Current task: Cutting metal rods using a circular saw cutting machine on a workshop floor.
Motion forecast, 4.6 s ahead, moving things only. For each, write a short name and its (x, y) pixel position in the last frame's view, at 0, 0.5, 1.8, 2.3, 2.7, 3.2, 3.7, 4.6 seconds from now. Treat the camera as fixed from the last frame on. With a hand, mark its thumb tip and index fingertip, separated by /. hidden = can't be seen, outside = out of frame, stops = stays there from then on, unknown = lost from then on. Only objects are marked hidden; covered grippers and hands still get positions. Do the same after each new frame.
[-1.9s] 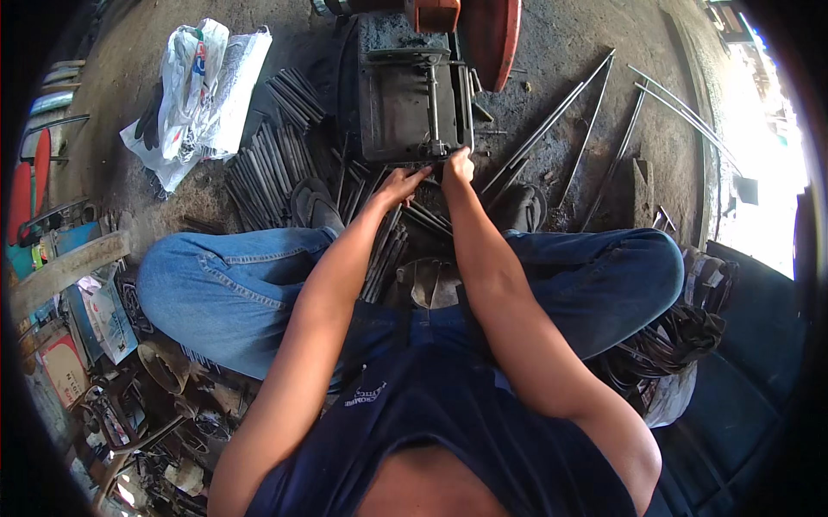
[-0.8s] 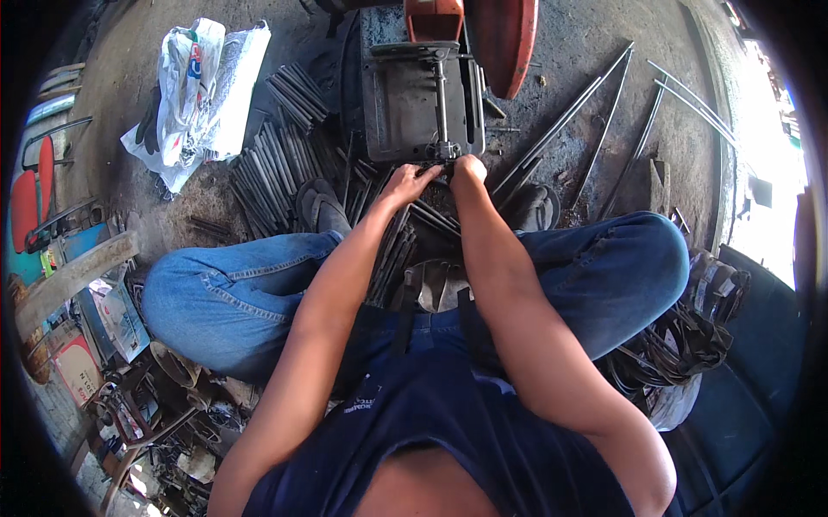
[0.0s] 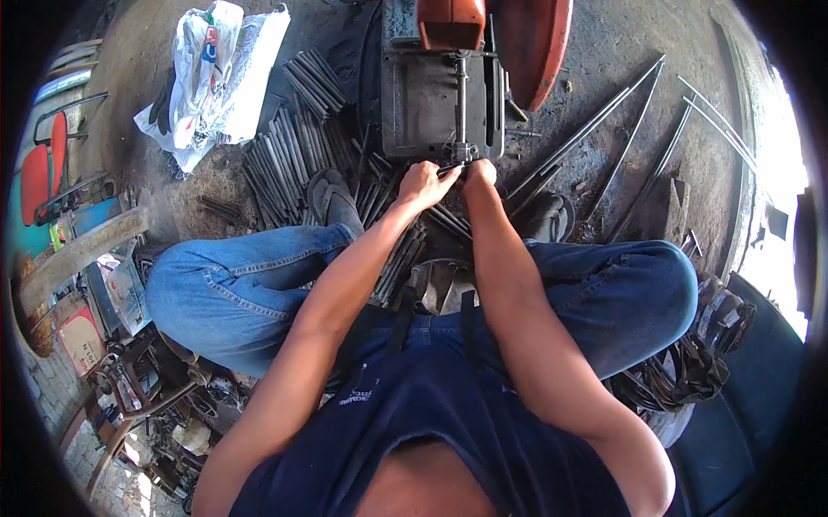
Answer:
orange cut-off saw head: (484, 31) (484, 31) outside outside (476, 6) (461, 19) (465, 36) (460, 39)
left hand: (458, 171)/(439, 178) (423, 141)/(417, 162) (407, 142)/(395, 142) (404, 133)/(391, 132) (402, 131)/(392, 130) (423, 139)/(412, 139) (448, 170)/(439, 165) (446, 171)/(437, 167)
right hand: (468, 164)/(466, 168) (517, 169)/(516, 174) outside outside outside (442, 20)/(464, 19) (442, 57)/(461, 55) (446, 90)/(458, 88)

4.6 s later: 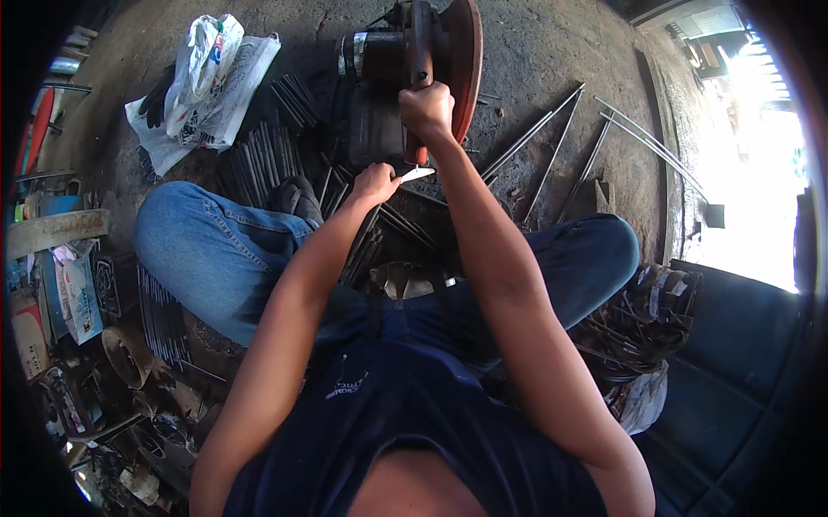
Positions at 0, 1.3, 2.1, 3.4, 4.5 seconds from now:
left hand: (400, 179)/(391, 179) (374, 184)/(366, 182) (395, 180)/(389, 175) (399, 182)/(392, 178) (398, 177)/(395, 171)

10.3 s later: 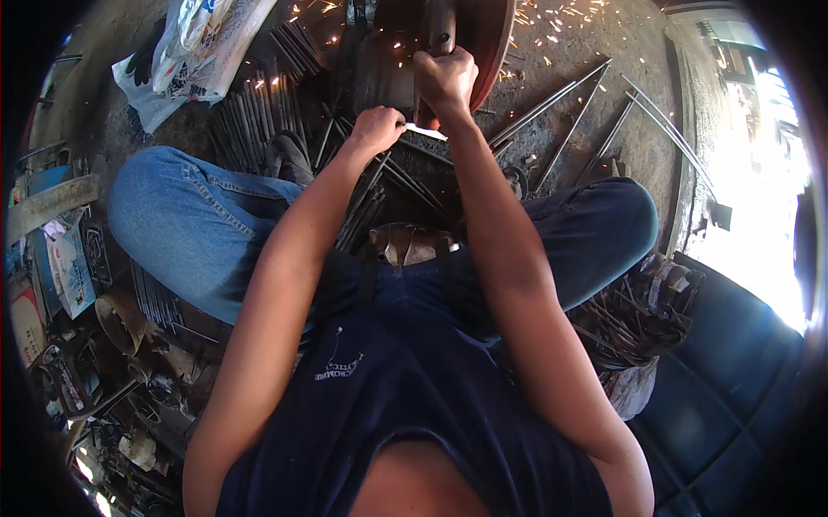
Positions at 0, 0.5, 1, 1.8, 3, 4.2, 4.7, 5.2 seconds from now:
orange cut-off saw head: (444, 27) (443, 29) (444, 29) (442, 33) (500, 1) (511, 17) stops
left hand: (405, 128)/(404, 124) (405, 128)/(403, 124) (405, 128)/(403, 124) (405, 129)/(403, 125) (366, 104)/(361, 103) (323, 57)/(319, 39) (354, 74)/(349, 57) (351, 91)/(352, 68)
right hand: (424, 56)/(436, 62) (423, 56)/(435, 63) (422, 57)/(434, 65) (422, 62)/(434, 69) outside (431, 150)/(424, 154) (431, 141)/(423, 146) (428, 133)/(422, 132)

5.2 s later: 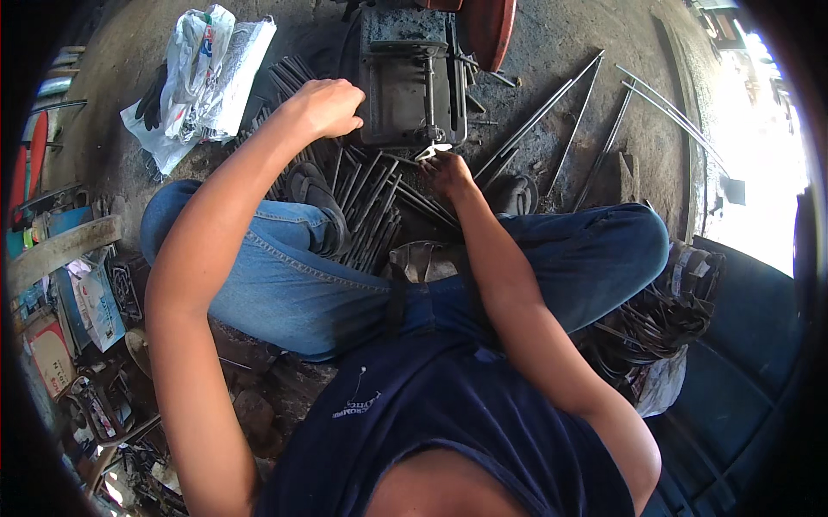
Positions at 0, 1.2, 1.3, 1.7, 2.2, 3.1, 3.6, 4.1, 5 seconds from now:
left hand: (354, 123)/(352, 101) (363, 116)/(358, 98) (361, 119)/(360, 96) (361, 116)/(357, 97) (377, 124)/(375, 104) (381, 119)/(380, 95) unknown
right hand: (436, 151)/(430, 151) (457, 148)/(442, 156) (457, 145)/(444, 154) (453, 142)/(447, 148) (435, 161)/(415, 163) (456, 158)/(446, 164) (444, 160)/(434, 159) (442, 157)/(433, 164) (437, 147)/(414, 156)

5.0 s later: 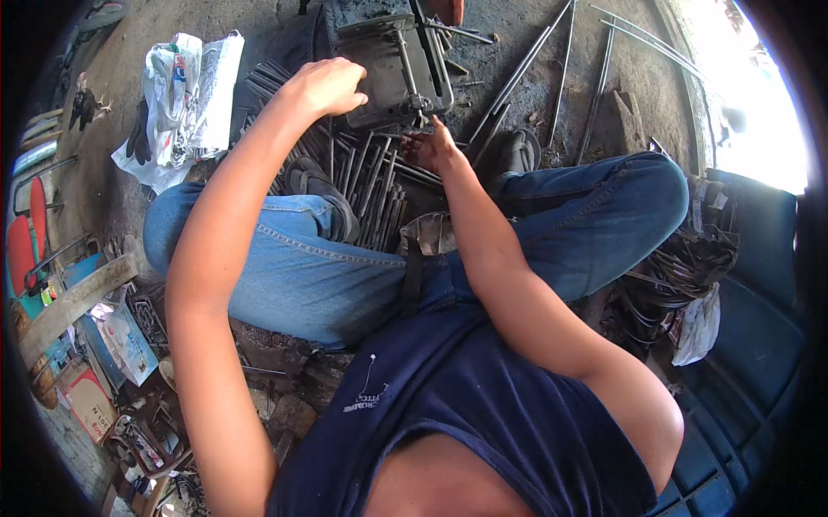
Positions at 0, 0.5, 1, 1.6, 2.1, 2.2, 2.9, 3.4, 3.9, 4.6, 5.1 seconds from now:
right hand: (427, 118)/(407, 131) (433, 121)/(414, 128) (438, 114)/(420, 120) (435, 123)/(425, 125) (438, 124)/(436, 125) (435, 125)/(429, 130) (428, 131)/(427, 130) (428, 137)/(431, 125) (428, 130)/(425, 126) (425, 123)/(412, 128) (426, 117)/(419, 123)

